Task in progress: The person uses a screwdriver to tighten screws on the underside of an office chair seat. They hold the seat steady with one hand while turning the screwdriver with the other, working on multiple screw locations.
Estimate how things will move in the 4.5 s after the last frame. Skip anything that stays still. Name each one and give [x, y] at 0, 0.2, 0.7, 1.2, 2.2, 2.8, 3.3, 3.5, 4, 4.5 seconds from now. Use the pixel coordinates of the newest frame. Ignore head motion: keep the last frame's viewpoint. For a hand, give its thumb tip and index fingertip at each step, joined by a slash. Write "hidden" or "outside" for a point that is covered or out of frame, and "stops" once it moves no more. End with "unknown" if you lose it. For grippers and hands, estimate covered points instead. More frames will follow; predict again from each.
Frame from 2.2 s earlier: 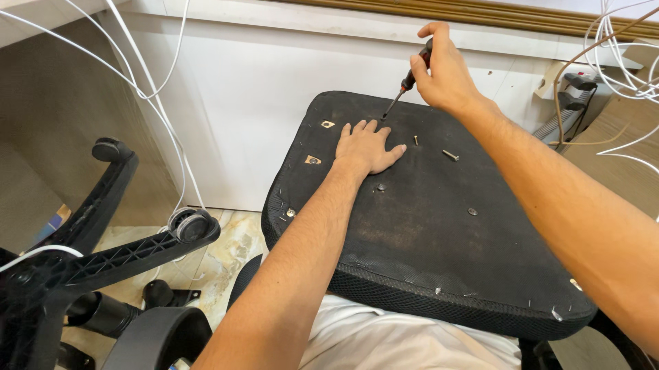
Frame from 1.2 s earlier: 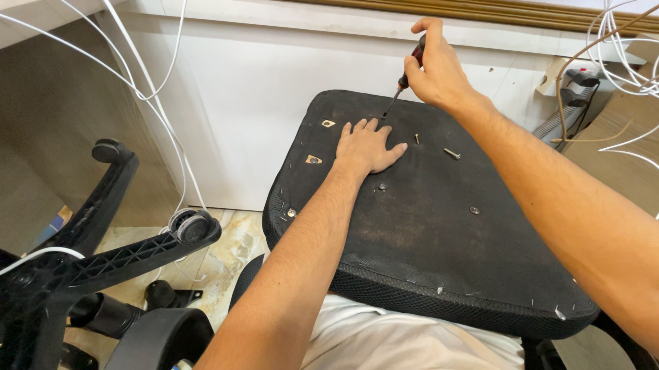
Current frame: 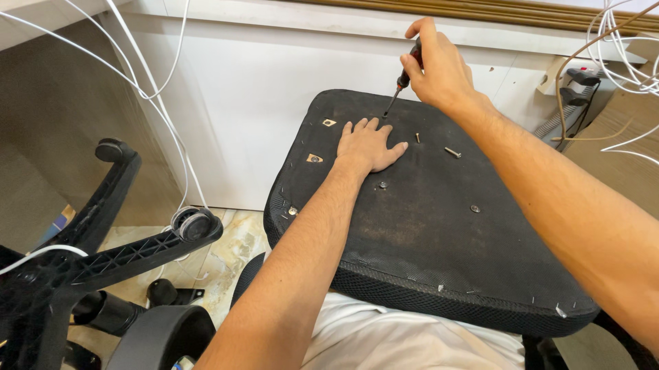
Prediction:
right hand: [407, 61]/[413, 35] [411, 61]/[415, 33] [415, 60]/[422, 31] [418, 63]/[428, 41] [412, 58]/[424, 37] [418, 59]/[427, 38] [416, 60]/[425, 35] [419, 61]/[430, 44] [426, 57]/[436, 30] [419, 60]/[431, 41]

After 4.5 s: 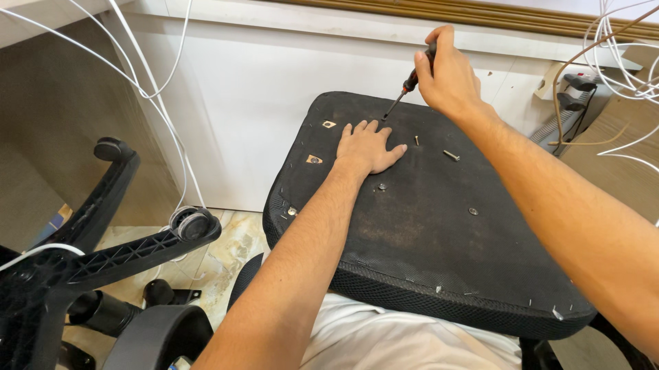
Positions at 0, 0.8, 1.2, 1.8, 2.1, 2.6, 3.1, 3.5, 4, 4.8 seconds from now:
right hand: [419, 61]/[431, 42] [422, 63]/[426, 35] [419, 63]/[429, 44] [423, 60]/[433, 35] [425, 62]/[431, 33] [419, 57]/[429, 37] [411, 60]/[417, 37] [426, 61]/[436, 41] [430, 60]/[443, 29] [407, 64]/[415, 38]

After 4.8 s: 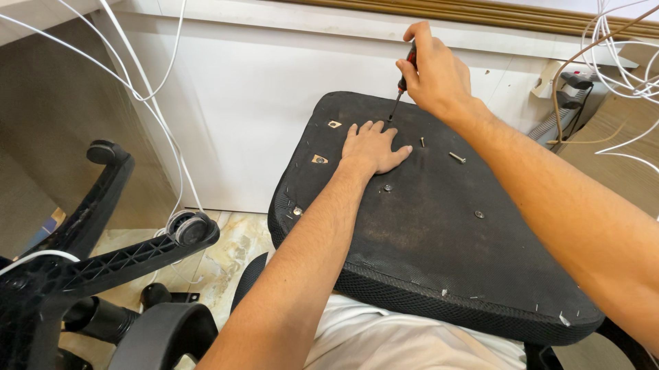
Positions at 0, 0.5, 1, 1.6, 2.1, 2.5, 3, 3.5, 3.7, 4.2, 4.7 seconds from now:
left hand: [409, 148]/[392, 129] [407, 152]/[392, 131] [407, 152]/[398, 139] [423, 171]/[415, 150] [419, 168]/[408, 155] [420, 168]/[409, 155] [420, 167]/[409, 154] [419, 168]/[409, 154] [420, 170]/[409, 152] [422, 170]/[411, 151] [424, 172]/[416, 153]
right hand: [407, 65]/[416, 40] [415, 60]/[419, 27] [402, 65]/[413, 44] [393, 63]/[402, 29] [402, 62]/[410, 32] [400, 63]/[398, 26] [405, 64]/[413, 42] [404, 60]/[409, 37] [398, 68]/[396, 42] [415, 61]/[427, 41] [404, 59]/[410, 38]

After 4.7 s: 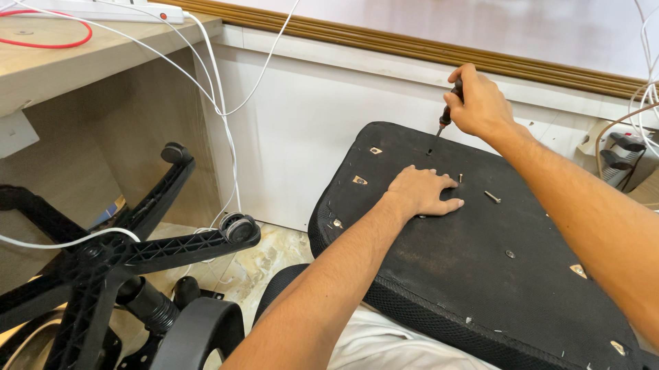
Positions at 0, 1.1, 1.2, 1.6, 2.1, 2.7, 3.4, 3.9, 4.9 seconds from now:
black and red screwdriver: [446, 117] [445, 118] [449, 120] [448, 119] [446, 120] [451, 116] [457, 118] [460, 120] [448, 116]
left hand: [460, 205]/[453, 185] [467, 210]/[456, 184] [461, 202]/[442, 172] [453, 192]/[428, 158] [461, 198]/[441, 165] [454, 195]/[463, 174] [464, 198]/[451, 173] [462, 194]/[442, 166] [460, 187]/[456, 146]
right hand: [450, 97]/[459, 78] [448, 103]/[460, 87] [452, 99]/[463, 79] [457, 97]/[463, 70] [454, 104]/[460, 86] [459, 95]/[469, 72] [462, 104]/[472, 83] [467, 104]/[481, 90] [454, 99]/[461, 80]

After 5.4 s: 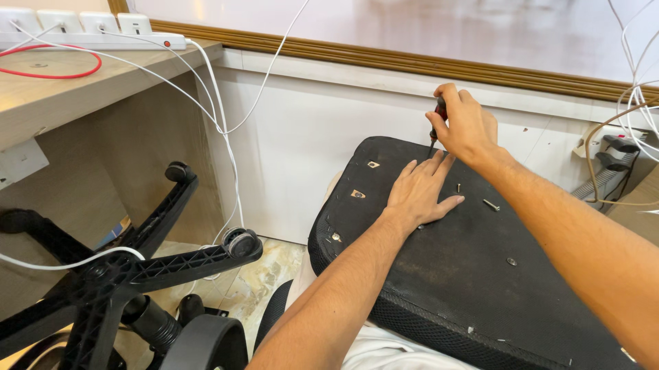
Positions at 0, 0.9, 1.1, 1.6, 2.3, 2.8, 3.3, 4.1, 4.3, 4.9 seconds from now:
black and red screwdriver: [435, 132] [447, 127] [450, 129] [452, 131] [446, 131] [438, 130] [477, 144] [520, 173] stops
black office chair seat: [465, 254] [464, 254] [464, 254] [465, 255] [464, 254] [463, 253] [457, 252] [446, 250] [436, 247] [438, 248]
left hand: [459, 200]/[448, 153] [457, 206]/[438, 181] [457, 206]/[439, 182] [456, 205]/[438, 183] [456, 205]/[439, 183] [455, 205]/[438, 183] [447, 197]/[440, 188] [453, 195]/[436, 170] [452, 184]/[447, 178] [450, 191]/[445, 190]
right hand: [434, 116]/[441, 92] [455, 112]/[467, 92] [458, 106]/[469, 88] [462, 111]/[472, 95] [454, 108]/[463, 97] [440, 117]/[447, 91] [491, 137]/[524, 113] [542, 169]/[583, 155] [539, 167]/[581, 156] [544, 164]/[575, 157]

